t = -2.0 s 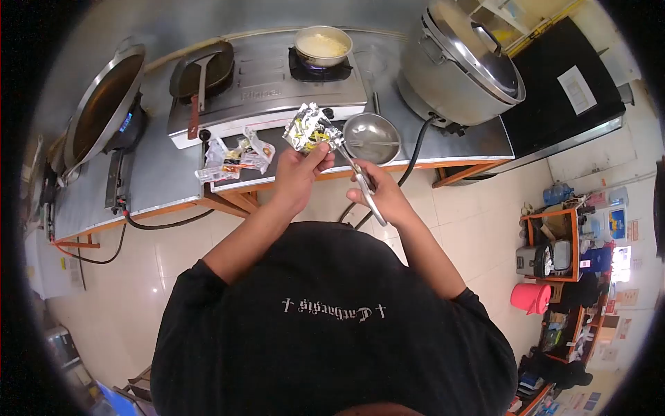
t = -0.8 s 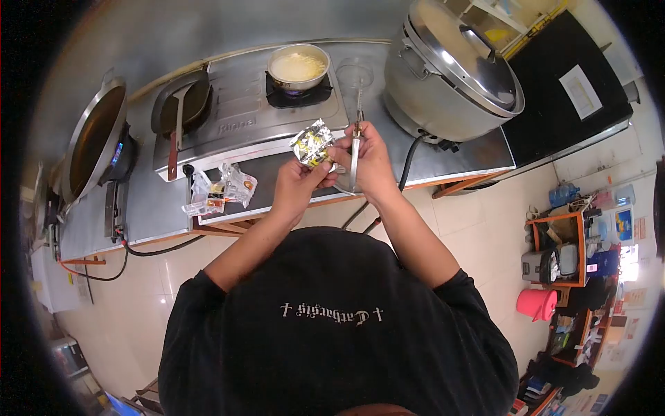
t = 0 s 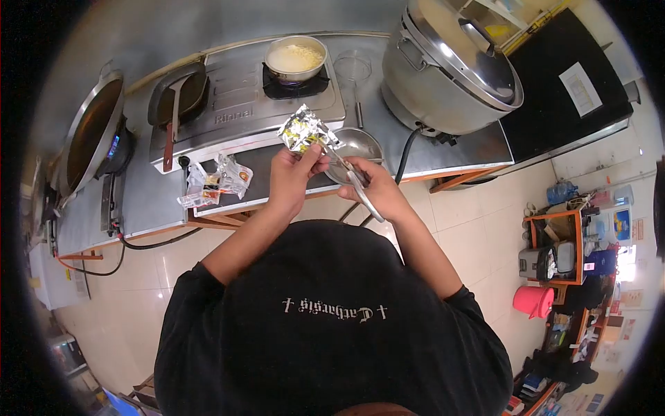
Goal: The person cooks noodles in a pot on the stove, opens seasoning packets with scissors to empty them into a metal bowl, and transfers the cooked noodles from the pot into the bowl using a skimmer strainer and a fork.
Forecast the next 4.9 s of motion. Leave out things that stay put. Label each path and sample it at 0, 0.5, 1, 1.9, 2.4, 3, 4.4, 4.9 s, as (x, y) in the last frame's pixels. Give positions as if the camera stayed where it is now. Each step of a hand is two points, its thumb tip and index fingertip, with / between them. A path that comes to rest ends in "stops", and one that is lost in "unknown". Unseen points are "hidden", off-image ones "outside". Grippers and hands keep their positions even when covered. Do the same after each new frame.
silver foil seasoning packet: (306, 132) (313, 139) (313, 147) (238, 167) (311, 143) (360, 146) (364, 143) (366, 146)
steel kitchen scissors: (351, 176) (353, 175) (350, 178) (292, 179) (280, 168) stops
metal fork: (349, 161) (349, 161) (349, 161) (349, 161) (343, 159) (287, 149) hidden hidden
left hand: (315, 146)/(320, 146) (323, 154)/(328, 155) (325, 165)/(329, 165) (244, 176)/(247, 177) (315, 152)/(316, 154) (345, 155)/(346, 154) (357, 144)/(361, 134) (359, 146)/(359, 141)
right hand: (336, 195)/(343, 164) (336, 192)/(345, 168) (328, 190)/(341, 172) (278, 186)/(294, 180) (353, 162)/(351, 155) (363, 153)/(363, 145) (366, 149)/(370, 145) (367, 149)/(371, 145)

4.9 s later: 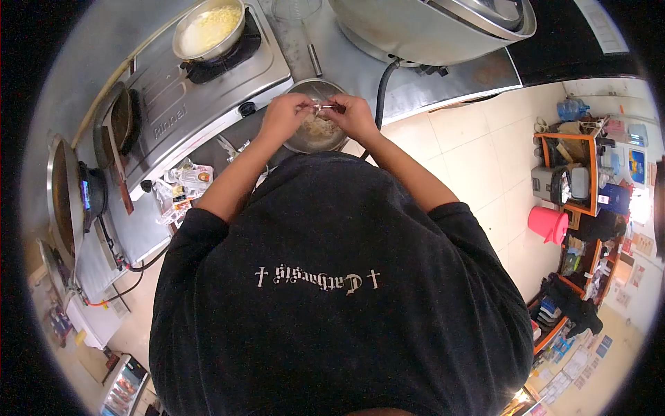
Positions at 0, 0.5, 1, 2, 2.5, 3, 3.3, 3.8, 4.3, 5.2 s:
silver foil seasoning packet: (321, 108) (319, 109) (321, 106) (326, 107) (324, 108) (325, 113) (317, 117) (194, 174) (151, 224) hidden
white noodle wrapper with red logo: (194, 179) (194, 179) (194, 179) (194, 179) (194, 179) (194, 179) (194, 179) (194, 179) (194, 179) (150, 222)
left hand: (311, 112)/(311, 105) (309, 111)/(306, 105) (311, 112)/(309, 106) (315, 113)/(312, 108) (318, 113)/(313, 107) (316, 117)/(312, 112) (302, 126)/(296, 115) (170, 223)/(155, 215) (167, 234)/(162, 229) (161, 225)/(150, 217)
right hand: (323, 112)/(328, 104) (325, 113)/(332, 106) (325, 111)/(331, 103) (329, 115)/(335, 98) (327, 110)/(331, 103) (333, 112)/(336, 109) (329, 110)/(333, 110) (199, 168)/(203, 162) (149, 217)/(149, 217) (164, 207)/(160, 195)

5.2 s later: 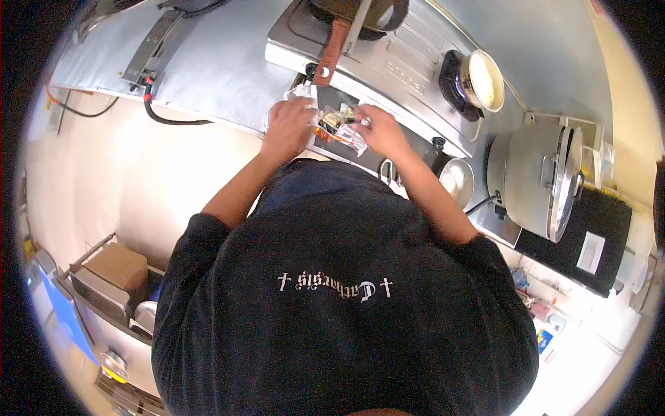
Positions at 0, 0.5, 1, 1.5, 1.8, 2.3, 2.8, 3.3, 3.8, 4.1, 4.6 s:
clear oil and sauce packet: hidden (344, 106) (322, 122) (320, 119) (338, 112) (386, 114) (404, 138) (428, 149) (435, 157) (447, 151) (463, 161)
clear oil and sauce packet: (330, 131) (330, 131) (330, 131) (348, 125) (375, 104) (406, 112) hidden hidden hidden hidden hidden
white noodle wrapper with red logo: (350, 129) (452, 189) stops
left hand: (309, 127)/(314, 109) (336, 108)/(340, 105) (311, 126)/(320, 110) (311, 124)/(322, 110) (332, 123)/(340, 105) (377, 123)/(384, 103) (388, 126)/(392, 123) (435, 136)/(425, 139) (439, 141)/(430, 144) (451, 136)/(438, 140) (460, 173)/(469, 149)
right hand: (353, 128)/(355, 113) (400, 165)/(410, 152) (352, 118)/(352, 110) (372, 115)/(375, 113) (390, 120)/(394, 113) (416, 130)/(423, 125) (431, 140)/(424, 143) (441, 141)/(439, 148) (446, 149)/(442, 154) (463, 148)/(455, 152) (477, 165)/(462, 159)

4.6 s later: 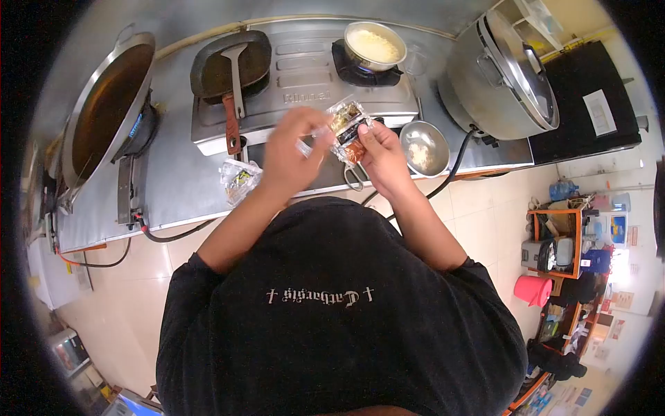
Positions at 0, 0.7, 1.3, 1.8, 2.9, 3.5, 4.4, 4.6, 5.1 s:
steel kitchen scissors: (353, 172) (353, 172) (353, 172) (353, 172) (353, 172) (368, 159) (386, 123) (380, 118) (378, 115)
clear oil and sauce packet: (349, 130) (337, 144) (338, 118) (320, 123) (315, 125) (272, 113) (310, 112) stops
left hand: (339, 144)/(330, 120) (311, 125)/(330, 125) (328, 126)/(328, 118) (325, 127)/(314, 122) (304, 119)/(304, 115) (258, 111)/(266, 94) (290, 98)/(302, 86) (291, 99)/(298, 92) (294, 103)/(295, 95)
right hand: (364, 123)/(350, 128) (350, 138)/(350, 134) (355, 132)/(362, 99) (342, 136)/(343, 117) (362, 128)/(359, 126) (370, 173)/(375, 149) (390, 182)/(379, 113) (386, 176)/(380, 115) (381, 164)/(390, 114)

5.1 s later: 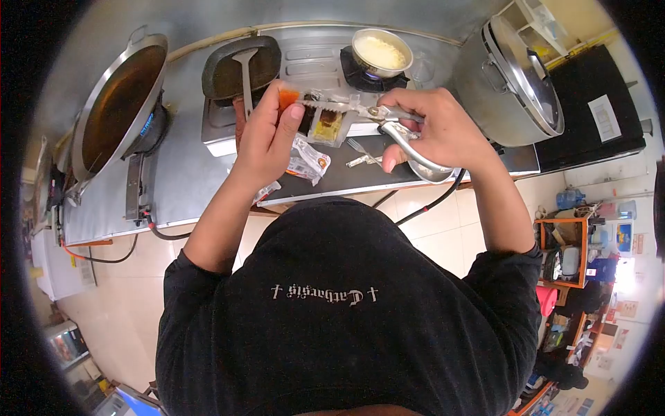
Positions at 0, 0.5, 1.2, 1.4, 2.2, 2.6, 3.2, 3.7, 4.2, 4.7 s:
steel kitchen scissors: (380, 118) (382, 111) (375, 110) (378, 109) (379, 160) (356, 169) stops
clear oil and sauce packet: (316, 115) (324, 113) (342, 117) (346, 116) (311, 124) (397, 157) (436, 159) (436, 160) (434, 159) (437, 155)
left hand: (300, 105)/(301, 98) (308, 111)/(312, 98) (329, 119)/(332, 111) (329, 117)/(326, 115) (299, 128)/(305, 119) (394, 152)/(397, 146) (437, 166)/(434, 166) (435, 159)/(433, 162) (427, 155)/(425, 160) (441, 161)/(440, 164)
right hand: (382, 164)/(391, 117) (383, 162)/(393, 104) (378, 164)/(390, 103) (381, 161)/(395, 105) (378, 169)/(382, 149) (401, 186)/(395, 164) (441, 167)/(441, 169) (439, 166)/(437, 167) (440, 165)/(438, 166) (443, 163)/(442, 163)

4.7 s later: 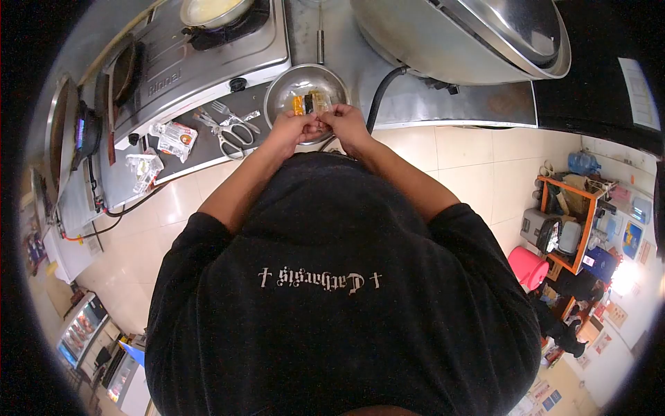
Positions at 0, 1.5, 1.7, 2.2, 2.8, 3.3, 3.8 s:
clear oil and sauce packet: (310, 104) (310, 104) (309, 105) (301, 113) (298, 115) (175, 142) (140, 172)
left hand: (314, 113)/(317, 116) (308, 111)/(309, 115) (306, 112)/(308, 116) (305, 112)/(312, 116) (304, 124)/(307, 121) (139, 188)/(129, 190) (145, 198)/(144, 194)
right hand: (320, 114)/(320, 115) (317, 115)/(317, 118) (313, 119)/(314, 121) (315, 118)/(318, 113) (308, 122)/(310, 121) (181, 145)/(183, 140) (144, 171)/(140, 169)

